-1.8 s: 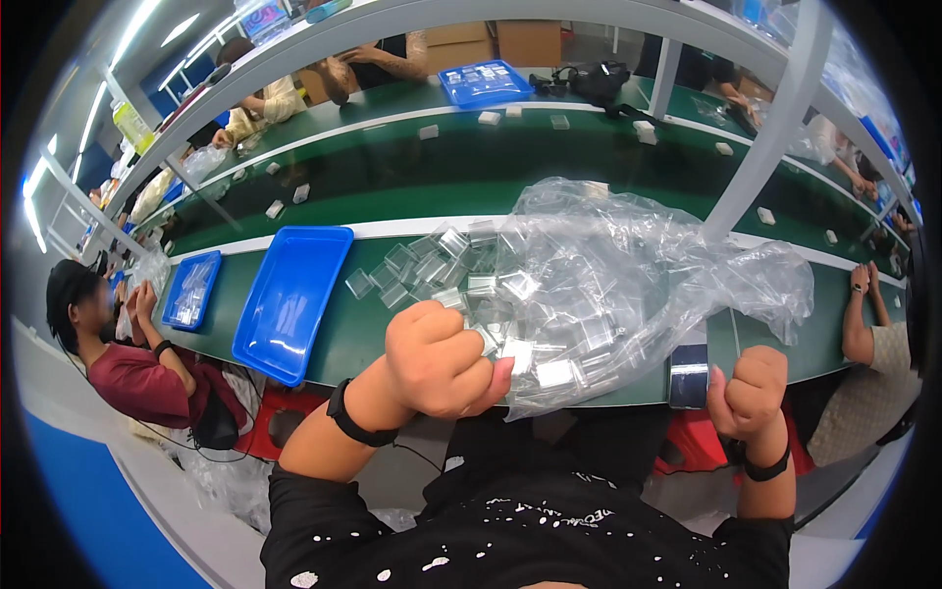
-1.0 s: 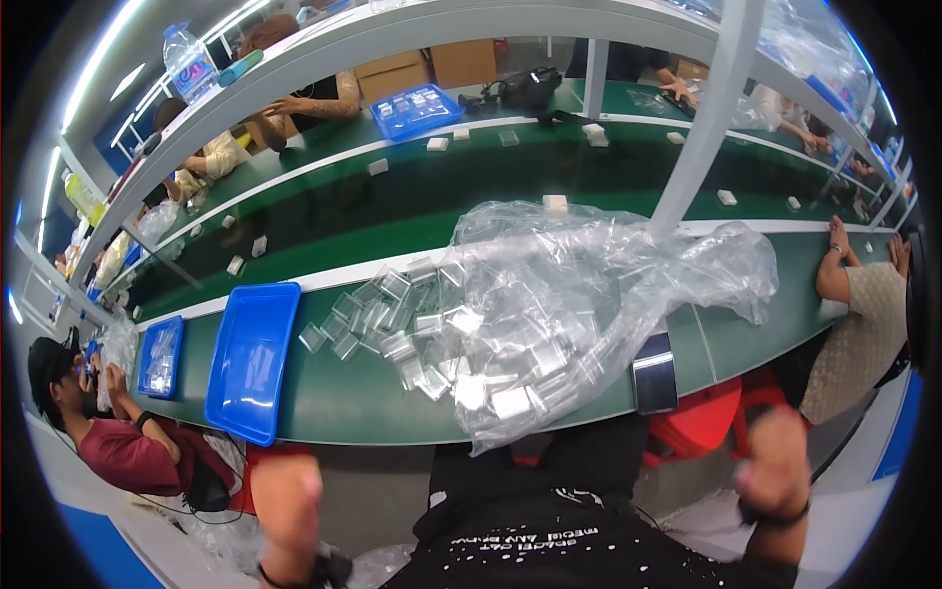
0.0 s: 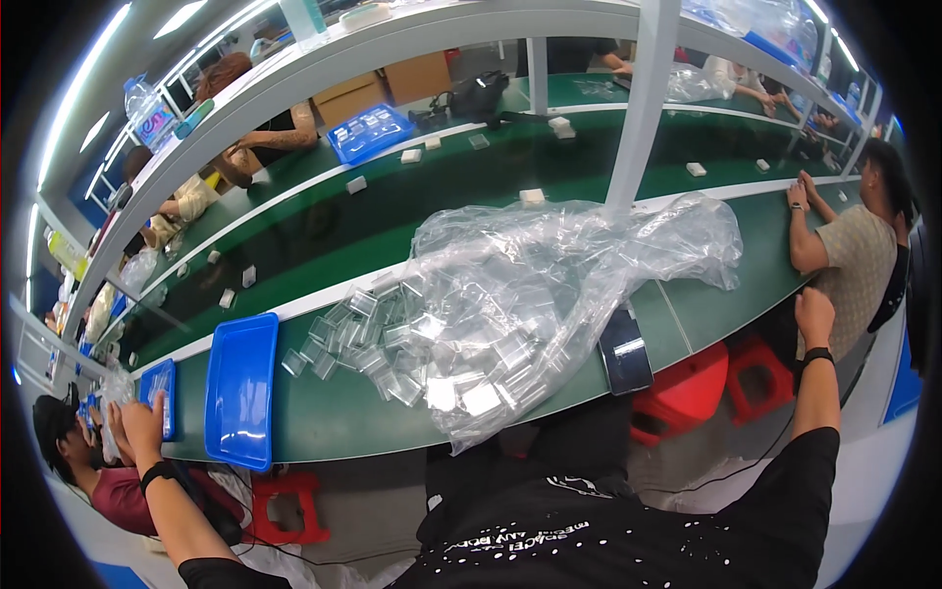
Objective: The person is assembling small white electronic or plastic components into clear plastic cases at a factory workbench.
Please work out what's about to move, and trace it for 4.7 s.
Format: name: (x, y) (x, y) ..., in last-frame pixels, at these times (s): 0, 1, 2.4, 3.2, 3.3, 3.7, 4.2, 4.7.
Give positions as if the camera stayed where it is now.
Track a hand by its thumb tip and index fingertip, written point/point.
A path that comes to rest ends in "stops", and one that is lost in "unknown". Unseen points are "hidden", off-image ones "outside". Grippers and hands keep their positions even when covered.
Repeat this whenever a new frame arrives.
white block component with metal pin: hidden hidden (372, 274) (422, 370) (422, 375) (459, 380) (520, 374) (504, 393)
clear plastic case: (403, 389) (403, 389) (403, 389) (403, 389) (403, 389) (403, 389) (394, 383) (379, 400)
left hand: (155, 404)/(142, 404) (366, 451)/(359, 458) (353, 380)/(355, 329) (419, 399)/(381, 349) (422, 404)/(381, 353) (450, 416)/(392, 368) (410, 405)/(393, 376) (389, 411)/(371, 383)
right hand: (796, 299)/(805, 292) (660, 245)/(671, 254) (377, 298)/(361, 216) (402, 399)/(388, 350) (408, 396)/(390, 351) (459, 393)/(445, 363) (504, 386)/(495, 365) (488, 405)/(479, 379)

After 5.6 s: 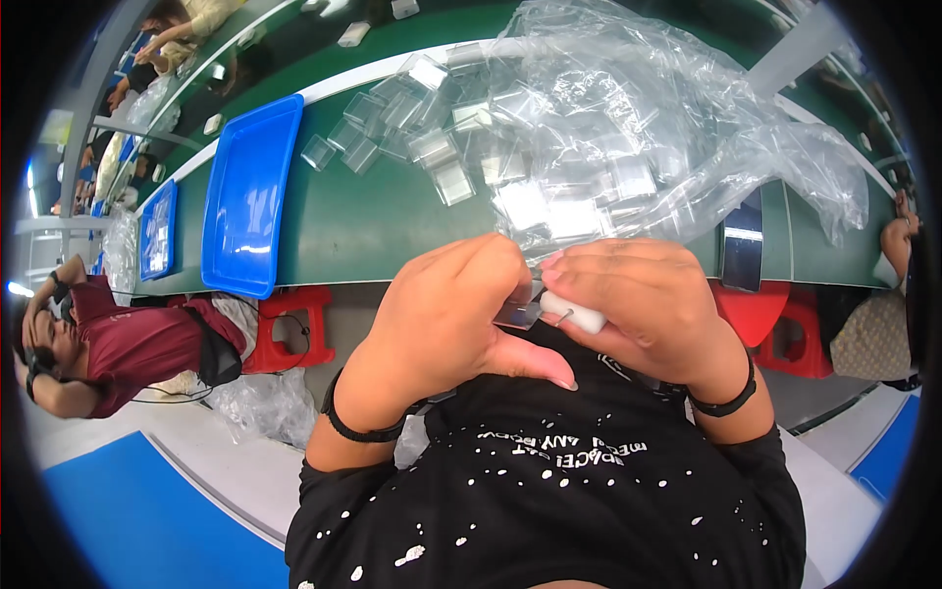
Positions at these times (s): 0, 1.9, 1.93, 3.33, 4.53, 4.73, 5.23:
white block component with metal pin: (573, 312) (559, 322) (558, 323) (576, 284) (580, 277) (575, 284) (586, 306)
clear plastic case: (520, 305) (515, 314) (514, 315) (533, 295) (542, 284) (555, 288) (578, 310)
left hand: (552, 394)/(514, 282) (545, 335)/(517, 290) (544, 338)/(517, 290) (551, 326)/(521, 280) (538, 324)/(528, 252) (540, 320)/(544, 263) (551, 333)/(571, 302)
right hand: (556, 318)/(562, 284) (548, 344)/(556, 315) (548, 345)/(556, 316) (576, 306)/(561, 258) (594, 300)/(580, 247) (592, 294)/(579, 258) (606, 321)/(587, 275)

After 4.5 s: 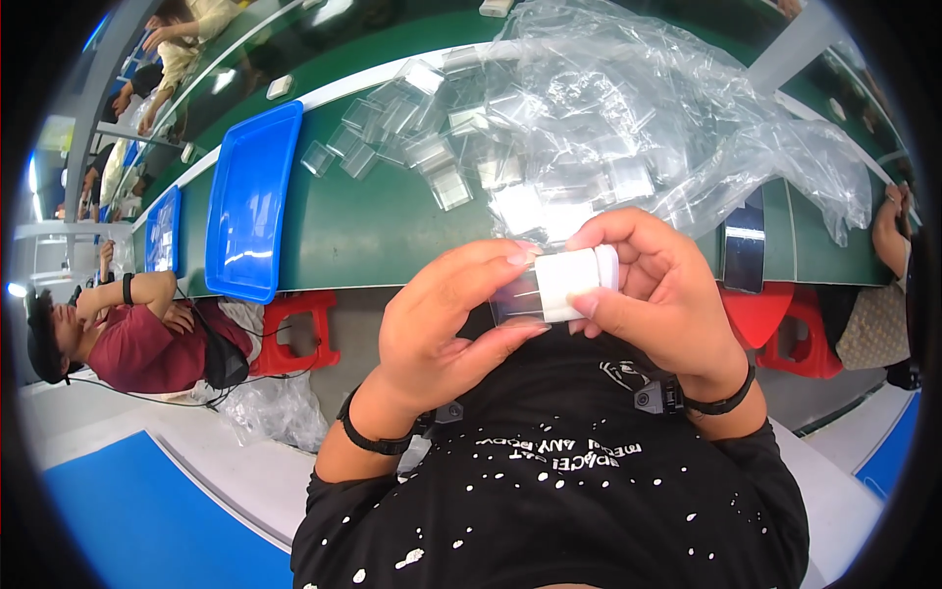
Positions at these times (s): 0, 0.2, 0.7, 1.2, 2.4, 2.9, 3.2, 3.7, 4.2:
white block component with metal pin: (574, 283) (569, 289) (580, 312) (614, 370) (634, 297) (578, 291) (557, 285) (539, 214) (539, 233)
clear plastic case: (536, 290) (549, 293) (571, 316) (609, 373) (625, 298) (572, 291) (552, 287) (536, 218) (537, 237)
left hand: (534, 330)/(522, 258) (536, 325)/(537, 269) (547, 338)/(563, 308) (568, 389)/(605, 366) (623, 321)/(640, 279) (570, 306)/(582, 273) (553, 306)/(565, 268) (499, 217)/(538, 209) (538, 296)/(513, 175)
right hand: (588, 305)/(574, 252) (586, 300)/(574, 263) (601, 327)/(581, 280) (628, 386)/(620, 354) (674, 328)/(677, 299) (619, 312)/(607, 277) (598, 306)/(584, 276) (577, 272)/(582, 180) (558, 292)/(567, 192)

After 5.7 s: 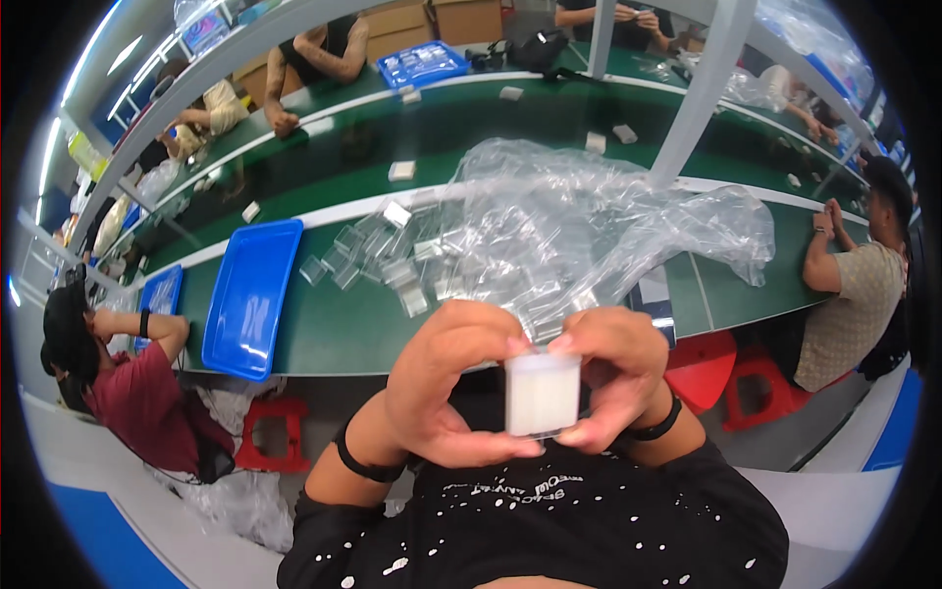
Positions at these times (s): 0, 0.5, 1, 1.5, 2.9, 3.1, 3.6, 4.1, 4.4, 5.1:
white block component with metal pin: (542, 393) (549, 375) (555, 378) (541, 332) (509, 356) (528, 339) (585, 152) hidden hidden hidden
clear plastic case: (542, 398) (549, 379) (556, 384) (541, 332) (508, 360) (528, 342) (585, 152) hidden hidden hidden
left hand: (531, 440)/(519, 344) (544, 418)/(529, 335) (546, 426)/(524, 337) (517, 367)/(532, 340) (484, 399)/(465, 335) (472, 391)/(459, 335) (458, 359)/(458, 332) (399, 326)/(407, 296) (332, 329)/(370, 267) (448, 343)/(501, 305)
right hand: (548, 429)/(543, 349) (562, 408)/(562, 321) (572, 416)/(585, 342) (561, 325)/(542, 310) (521, 392)/(521, 322) (532, 373)/(540, 303) (613, 196)/(641, 156) (629, 317)/(627, 304) (700, 307)/(705, 295) (719, 293)/(731, 275)

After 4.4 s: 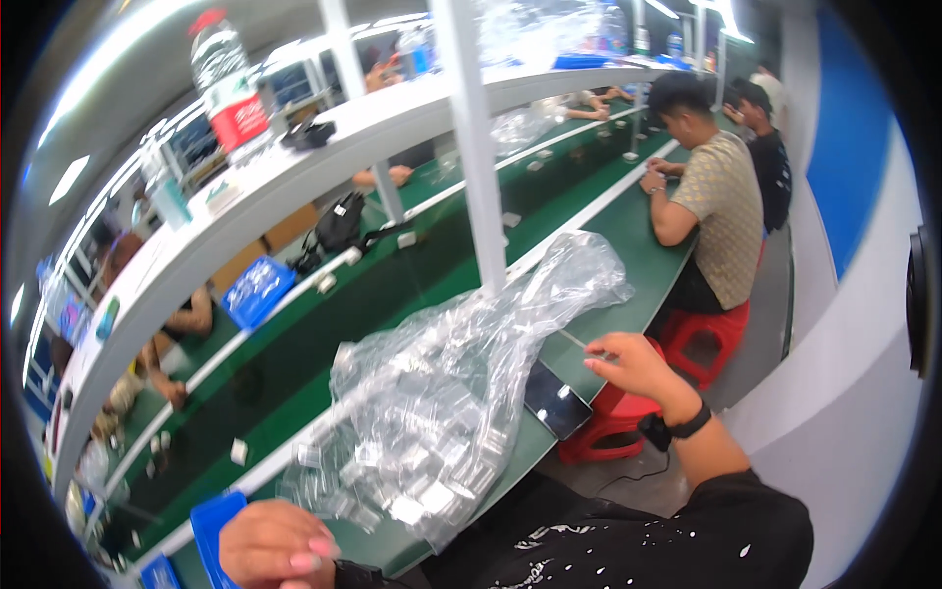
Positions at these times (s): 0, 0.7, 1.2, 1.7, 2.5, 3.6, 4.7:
left hand: outside/(308, 556) (397, 559)/(411, 521) (402, 531)/(412, 474) outside outside (326, 489)/(272, 446) outside
right hand: (591, 365)/(590, 351) (607, 327)/(606, 304) (613, 322)/(609, 303) (619, 312)/(617, 301) stops

